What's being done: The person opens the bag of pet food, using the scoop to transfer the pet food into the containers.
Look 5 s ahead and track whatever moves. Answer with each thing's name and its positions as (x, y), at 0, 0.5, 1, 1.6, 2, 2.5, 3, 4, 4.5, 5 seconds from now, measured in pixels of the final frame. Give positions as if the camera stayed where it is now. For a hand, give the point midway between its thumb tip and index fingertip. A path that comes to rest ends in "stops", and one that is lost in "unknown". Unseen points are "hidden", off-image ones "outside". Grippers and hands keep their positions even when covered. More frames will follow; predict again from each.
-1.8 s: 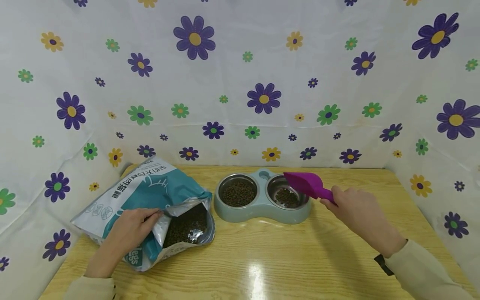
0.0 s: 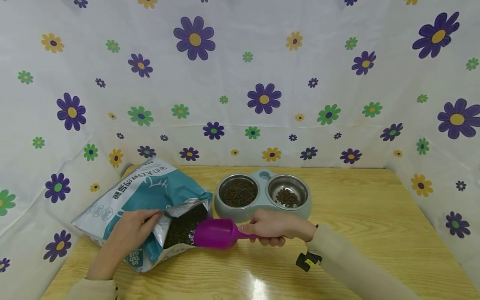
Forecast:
purple plastic scoop: (219, 234) (211, 233) (203, 233) (202, 233) (204, 233) (205, 233) (213, 228) (276, 202) (301, 191) (303, 189)
right hand: (239, 231) (227, 227) (223, 231) (230, 237) (232, 238) (235, 240) (244, 236) (300, 213) (320, 205) (317, 202)

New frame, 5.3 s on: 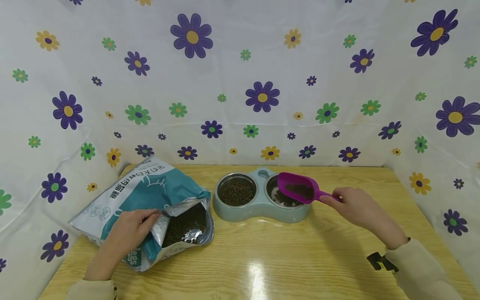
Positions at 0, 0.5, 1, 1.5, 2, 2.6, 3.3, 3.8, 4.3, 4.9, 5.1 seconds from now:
purple plastic scoop: (301, 188) (302, 187) (307, 183) (300, 181) (260, 207) (229, 226) (215, 224) (204, 223) (201, 230) (210, 233) (209, 235)
right hand: (314, 201) (314, 202) (317, 200) (314, 201) (283, 220) (255, 235) (233, 235) (221, 235) (223, 235) (235, 236) (234, 237)

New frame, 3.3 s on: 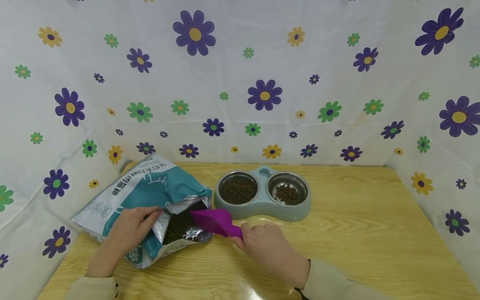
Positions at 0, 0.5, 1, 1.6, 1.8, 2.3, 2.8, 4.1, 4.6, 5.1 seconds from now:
purple plastic scoop: (216, 222) (205, 221) (202, 228) (211, 231) (210, 233) (213, 233) (221, 229) (306, 193) (308, 188) (309, 187)
right hand: (234, 233) (222, 233) (224, 233) (236, 235) (235, 236) (238, 235) (248, 235) (321, 211) stops

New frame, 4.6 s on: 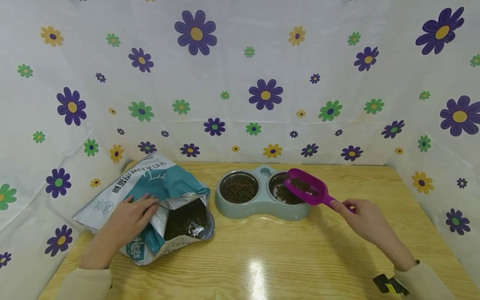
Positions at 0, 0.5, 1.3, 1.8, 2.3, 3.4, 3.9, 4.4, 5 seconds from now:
purple plastic scoop: (309, 187) (309, 186) (310, 181) (283, 190) (240, 220) (214, 218) (206, 220) (204, 225) (210, 228)
right hand: (320, 205) (321, 206) (321, 205) (300, 210) (268, 232) (229, 232) (217, 234) (223, 236) (234, 234)

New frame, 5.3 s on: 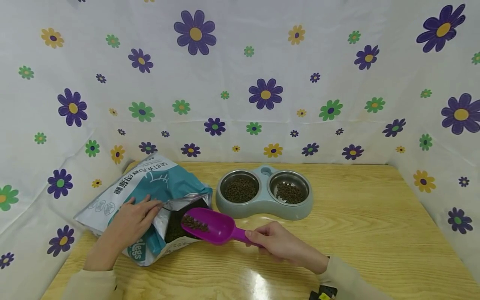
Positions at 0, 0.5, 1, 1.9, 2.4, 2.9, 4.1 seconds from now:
purple plastic scoop: (211, 227) (235, 211) (286, 190) (307, 186) (306, 187) (304, 187) (302, 177)
right hand: (239, 235) (263, 226) (304, 212) (319, 204) (317, 206) (316, 209) (311, 203)

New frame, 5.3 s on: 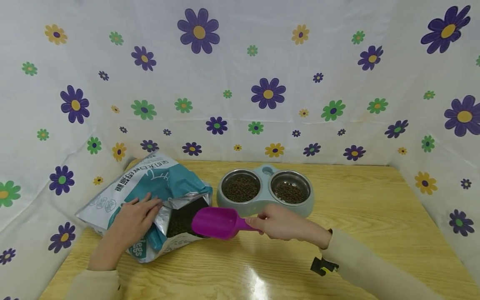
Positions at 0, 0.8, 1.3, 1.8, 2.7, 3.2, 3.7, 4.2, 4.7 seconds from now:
purple plastic scoop: (219, 223) (210, 226) (205, 226) (205, 226) (235, 208) (295, 186) (306, 182) stops
right hand: (246, 224) (230, 219) (234, 227) (235, 231) (267, 218) (317, 201) (325, 196) (325, 197) (323, 200)

